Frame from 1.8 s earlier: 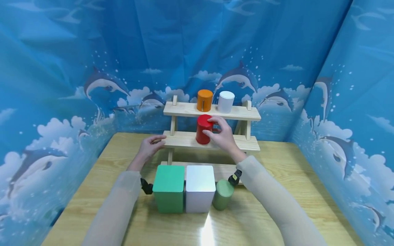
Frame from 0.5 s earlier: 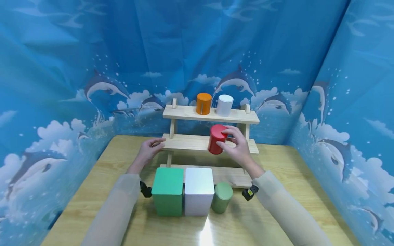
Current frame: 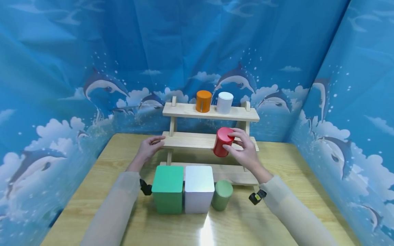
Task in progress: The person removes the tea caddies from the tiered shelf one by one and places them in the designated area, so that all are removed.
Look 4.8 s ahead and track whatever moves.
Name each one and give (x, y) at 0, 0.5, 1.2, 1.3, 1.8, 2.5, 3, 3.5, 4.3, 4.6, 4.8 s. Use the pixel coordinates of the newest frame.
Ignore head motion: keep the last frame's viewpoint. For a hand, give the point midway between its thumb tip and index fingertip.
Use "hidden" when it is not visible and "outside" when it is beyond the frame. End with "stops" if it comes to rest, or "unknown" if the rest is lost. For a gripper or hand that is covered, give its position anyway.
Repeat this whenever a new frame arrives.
red cylindrical tea caddy: (223, 142) (231, 150) (240, 160) (242, 162) (246, 174) (244, 189) (242, 194) stops
right hand: (226, 140) (234, 149) (245, 159) (246, 161) (250, 173) (249, 189) (246, 195) (245, 197) (248, 194) (252, 189) (253, 186)

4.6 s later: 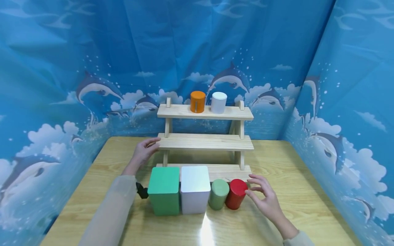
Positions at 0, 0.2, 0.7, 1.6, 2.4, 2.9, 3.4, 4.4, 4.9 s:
right hand: (247, 187) (248, 184) (248, 174) (239, 158) (235, 140) (231, 129) (227, 118) (223, 98) (220, 95)

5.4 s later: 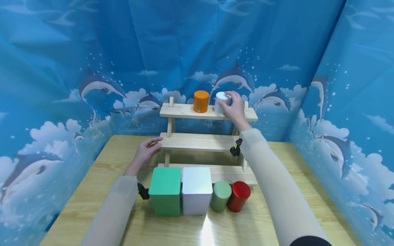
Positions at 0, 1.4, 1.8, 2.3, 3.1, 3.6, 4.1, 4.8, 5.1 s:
white cylindrical tea caddy: (222, 103) (221, 109) (225, 114) (228, 119) (232, 135) (236, 139) (242, 145) (250, 161) (253, 167)
right hand: (221, 97) (220, 106) (224, 111) (226, 117) (231, 132) (235, 138) (243, 146) (251, 161) (254, 168)

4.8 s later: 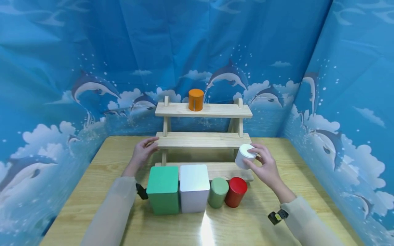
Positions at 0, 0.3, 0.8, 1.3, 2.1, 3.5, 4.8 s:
white cylindrical tea caddy: (246, 156) (249, 163) (254, 173) (257, 182) (254, 192) stops
right hand: (246, 157) (250, 163) (255, 173) (257, 182) (254, 192) (259, 190) (253, 170)

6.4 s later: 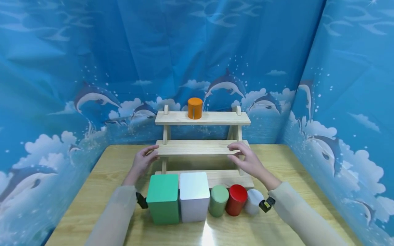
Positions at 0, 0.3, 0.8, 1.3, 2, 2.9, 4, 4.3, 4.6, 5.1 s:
orange cylindrical tea caddy: (195, 108) (195, 108) (195, 108) (195, 108) (195, 108) (194, 108) (198, 112) (199, 113) (200, 114) (203, 117)
right hand: (227, 152) (222, 147) (216, 135) (209, 124) (203, 110) (194, 104) (197, 107) (197, 109) (199, 111) (202, 115)

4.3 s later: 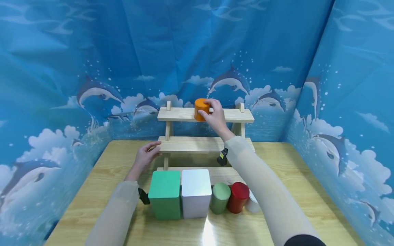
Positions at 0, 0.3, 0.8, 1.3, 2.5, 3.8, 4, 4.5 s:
orange cylindrical tea caddy: (202, 110) (203, 111) (206, 115) (210, 118) (222, 132) (247, 150) (250, 152) (254, 158)
right hand: (201, 106) (202, 108) (205, 112) (210, 116) (224, 132) (250, 151) (253, 154) (257, 159)

